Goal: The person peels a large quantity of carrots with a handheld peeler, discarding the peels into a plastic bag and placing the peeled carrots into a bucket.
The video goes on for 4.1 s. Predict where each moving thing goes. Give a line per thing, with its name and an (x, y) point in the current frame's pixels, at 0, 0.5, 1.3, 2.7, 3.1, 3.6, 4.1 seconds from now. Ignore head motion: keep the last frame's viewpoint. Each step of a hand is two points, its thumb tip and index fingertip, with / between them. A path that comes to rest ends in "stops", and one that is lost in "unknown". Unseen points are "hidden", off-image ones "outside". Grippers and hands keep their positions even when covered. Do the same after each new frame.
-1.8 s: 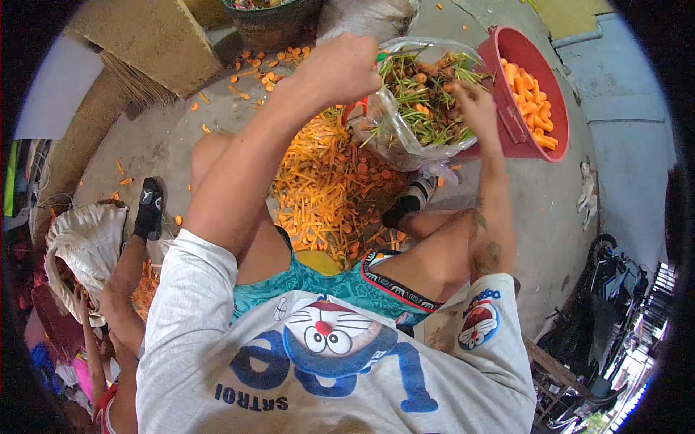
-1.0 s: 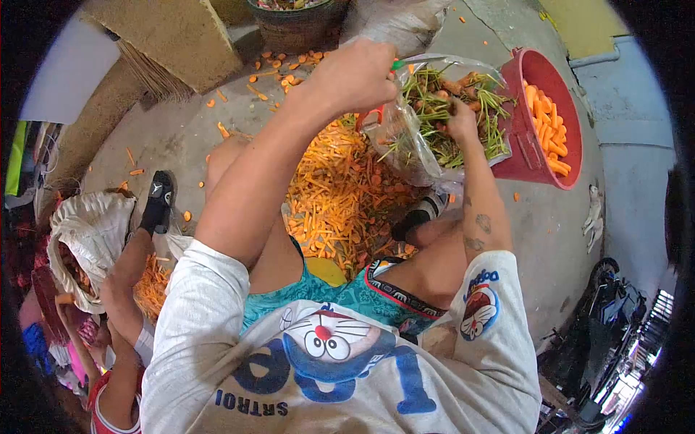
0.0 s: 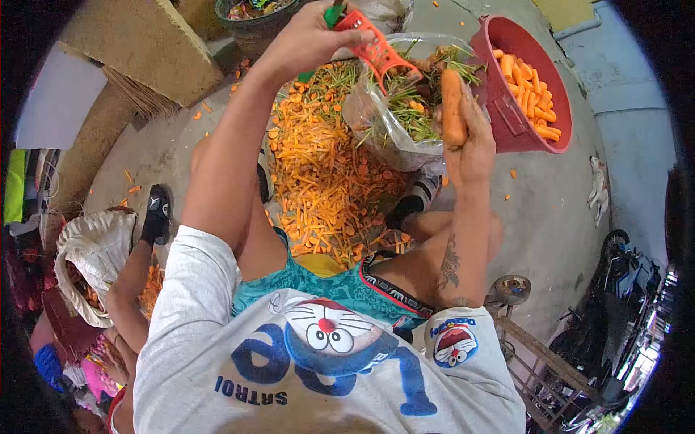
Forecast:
orange vegetable peeler: (375, 49) (385, 40) (392, 46) (394, 51) (400, 62) (438, 117) (400, 53)
green-handled knife: (337, 11) (337, 15) (338, 23) (334, 30) (350, 35) (397, 77) (335, 31)
long carrot: (453, 109) (438, 118) (442, 115) (446, 115) (448, 118) (454, 140) (446, 122)
left hand: (376, 42)/(364, 36) (376, 16)/(365, 17) (383, 29)/(367, 21) (386, 31)/(374, 26) (403, 49)/(390, 38) (433, 99)/(431, 75) (385, 26)/(374, 21)
right hand: (470, 97)/(453, 78) (460, 111)/(432, 91) (459, 106)/(429, 87) (469, 113)/(439, 98) (466, 113)/(434, 94) (471, 102)/(447, 88) (461, 113)/(431, 101)

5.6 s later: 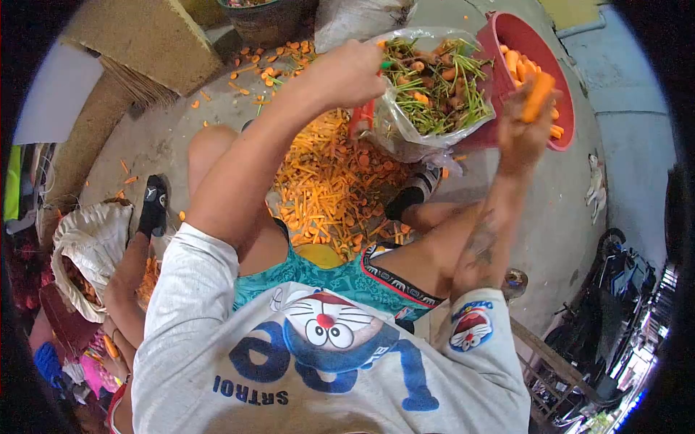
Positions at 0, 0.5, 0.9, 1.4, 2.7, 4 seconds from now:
orange vegetable peeler: (363, 115) (348, 91) (337, 87) (356, 112) (441, 95) (441, 109)
green-handled knife: (391, 65) (373, 37) (362, 32) (400, 64) (410, 45) (411, 50)
short stubby carrot: hidden hidden hidden (412, 92) (451, 123) (447, 135)
left hand: (374, 80)/(367, 71) (354, 55)/(347, 48) (345, 49)/(338, 40) (374, 80)/(372, 62) (431, 54)/(417, 44) (435, 71)/(423, 44)
right hand: (521, 91)/(535, 79) (426, 88)/(428, 83) (403, 74)/(410, 73) (403, 88)/(402, 82) (469, 95)/(449, 78) (467, 101)/(448, 81)

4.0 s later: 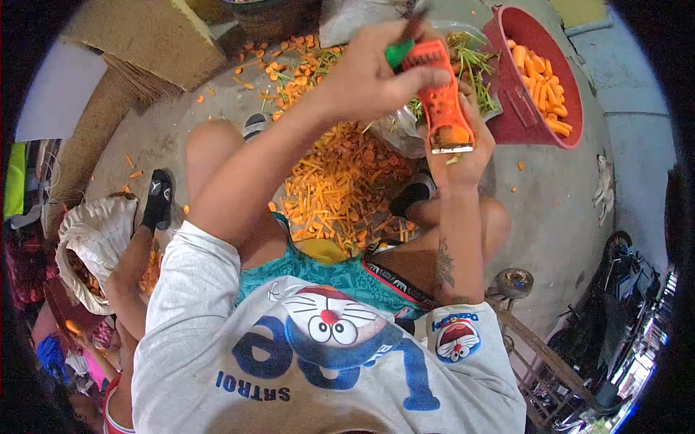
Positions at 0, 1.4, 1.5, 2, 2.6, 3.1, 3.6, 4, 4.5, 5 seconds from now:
orange vegetable peeler: (441, 100) (405, 40) (405, 40) (432, 78) (393, 56) (367, 116) (377, 99) (364, 89) (349, 78) (335, 67)
green-handled knife: (407, 39) (346, 11) (350, 8) (379, 24) (381, 31) (406, 72) (398, 51) (407, 60) (366, 25) (348, 14)
short stubby carrot: (448, 128) (446, 115) (444, 109) (453, 126) (451, 103) (426, 96) (458, 77) (443, 80) hidden hidden
left hand: (434, 60)/(420, 33) (402, 20)/(391, 12) (407, 23)/(392, 16) (429, 51)/(418, 35) (396, 37)/(386, 24) (389, 84)/(387, 74) (384, 63)/(379, 48) (391, 77)/(388, 62) (349, 40)/(344, 31) (331, 32)/(326, 24)
right hand: (469, 92)/(449, 72) (467, 100)/(445, 79) (464, 103)/(438, 81) (475, 98)/(456, 76) (466, 100)/(451, 84) (430, 93)/(425, 86) (473, 87)/(466, 66) (454, 94)/(453, 76) (549, 69)/(527, 52) (361, 96)/(365, 82)

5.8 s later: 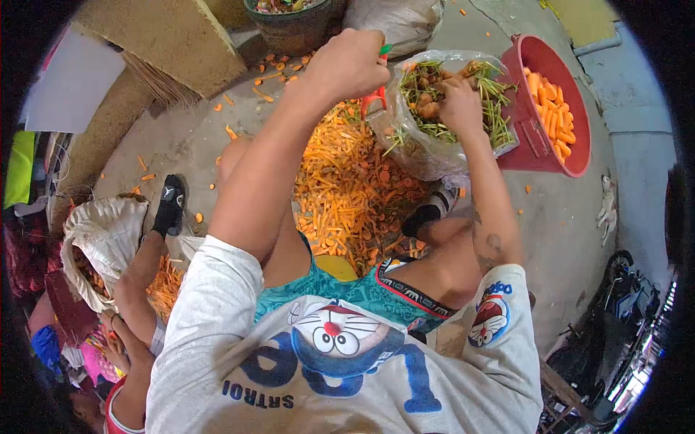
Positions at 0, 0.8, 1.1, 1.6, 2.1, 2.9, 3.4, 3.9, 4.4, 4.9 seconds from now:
orange vegetable peeler: (375, 95) (429, 103) (416, 107) (413, 128) (391, 130) (402, 94) (466, 118) (441, 76) (425, 54) (477, 123)
green-handled knife: (392, 48) (432, 85) (436, 81) (442, 76) (425, 84) (400, 55) (438, 67) (393, 38) (371, 28) (433, 70)
large thick carrot: (452, 82) (517, 100) (476, 95) (482, 98) (470, 102) (504, 96) (477, 134) (481, 139) (479, 125) (486, 140)
left hand: (376, 65)/(372, 53) (424, 94)/(425, 75) (424, 83)/(418, 65) (423, 93)/(411, 83) (406, 91)/(394, 84) (406, 74)/(393, 62) (470, 97)/(458, 88) (432, 56)/(418, 50) (419, 34)/(413, 40) (479, 101)/(467, 86)
right hand: (445, 104)/(443, 86) (516, 98)/(517, 86) (483, 97)/(475, 83) (469, 97)/(490, 93) (458, 105)/(478, 100) (514, 106)/(517, 92) (486, 110)/(469, 95) (495, 120)/(467, 102) (495, 116)/(470, 100) (499, 113)/(477, 98)

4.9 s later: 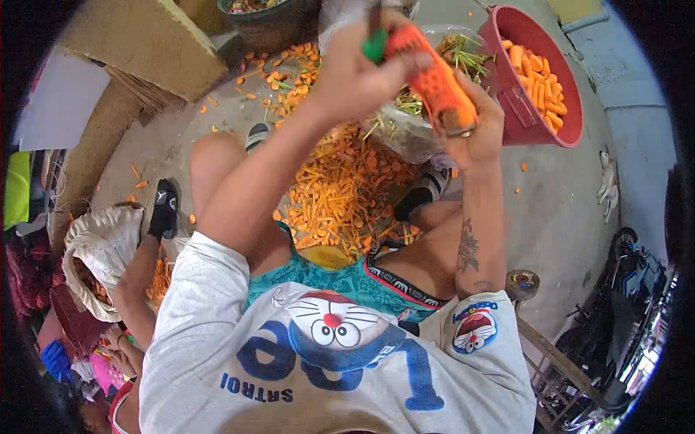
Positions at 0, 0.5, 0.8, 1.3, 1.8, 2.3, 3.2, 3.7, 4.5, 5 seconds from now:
orange vegetable peeler: (432, 80) (370, 17) (398, 41) (378, 22) (426, 79) (365, 13) (410, 61) (385, 107) (369, 121) (379, 134)
green-handled knife: (375, 33) (303, 7) (334, 16) (309, 8) (371, 32) (293, 7) (350, 24) (408, 63) (411, 67) (424, 74)
large thick carrot: (456, 104) (445, 93) (449, 97) (444, 85) (447, 95) (439, 88) (446, 94) (435, 92) (432, 89) (435, 82)
left hand: (430, 57)/(416, 44) outside/(346, 4) (376, 14)/(367, 18) outside/(348, 1) (416, 58)/(408, 46) outside (399, 36)/(388, 26) (390, 75)/(381, 61) (380, 82)/(377, 70) (385, 84)/(376, 74)
right hand: (465, 73)/(440, 62) (464, 79)/(433, 67) (468, 76)/(442, 66) (466, 81)/(437, 69) (462, 73)/(436, 57) (455, 77)/(425, 64) (457, 69)/(431, 65) (451, 78)/(418, 78) (424, 84)/(425, 84) (422, 81)/(425, 82)

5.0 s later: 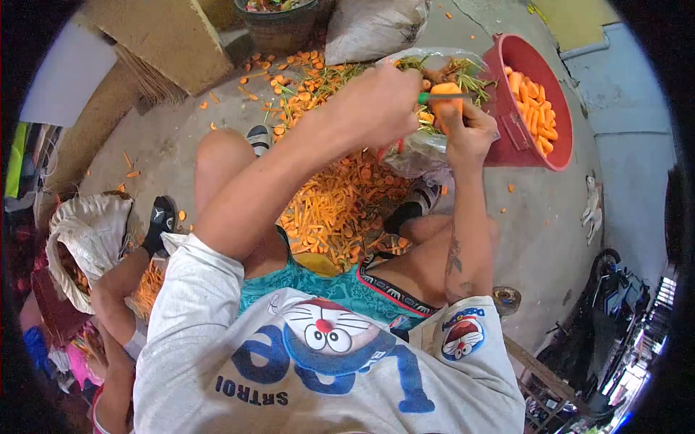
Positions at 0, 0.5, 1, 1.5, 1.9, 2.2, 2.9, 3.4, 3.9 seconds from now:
orange vegetable peeler: (393, 146) (369, 95) (355, 74) (355, 70) (361, 71) (359, 66) (359, 84) (353, 105) (431, 92)
green-handled knife: (440, 97) (382, 48) (369, 27) (368, 25) (375, 28) (371, 24) (377, 42) (370, 65) (400, 40)
large thick carrot: (446, 104) (565, 122) hidden hidden hidden hidden hidden hidden hidden
tapered carrot: hidden hidden hidden hidden hidden hidden (422, 78) (440, 106) (446, 126)
left hand: (404, 102)/(395, 91) (375, 62)/(371, 52) (353, 46)/(351, 32) (355, 41)/(349, 29) (364, 43)/(357, 32) (361, 38)/(354, 29) (366, 53)/(361, 42) (358, 82)/(356, 70) (433, 79)/(425, 69)
right hand: (438, 103)/(438, 103) (545, 108)/(515, 85) (383, 139)/(401, 145) (435, 109)/(436, 99) (406, 95)/(416, 95) (397, 98)/(412, 99) (426, 77)/(427, 66) (445, 110)/(458, 87) (463, 113)/(451, 97)

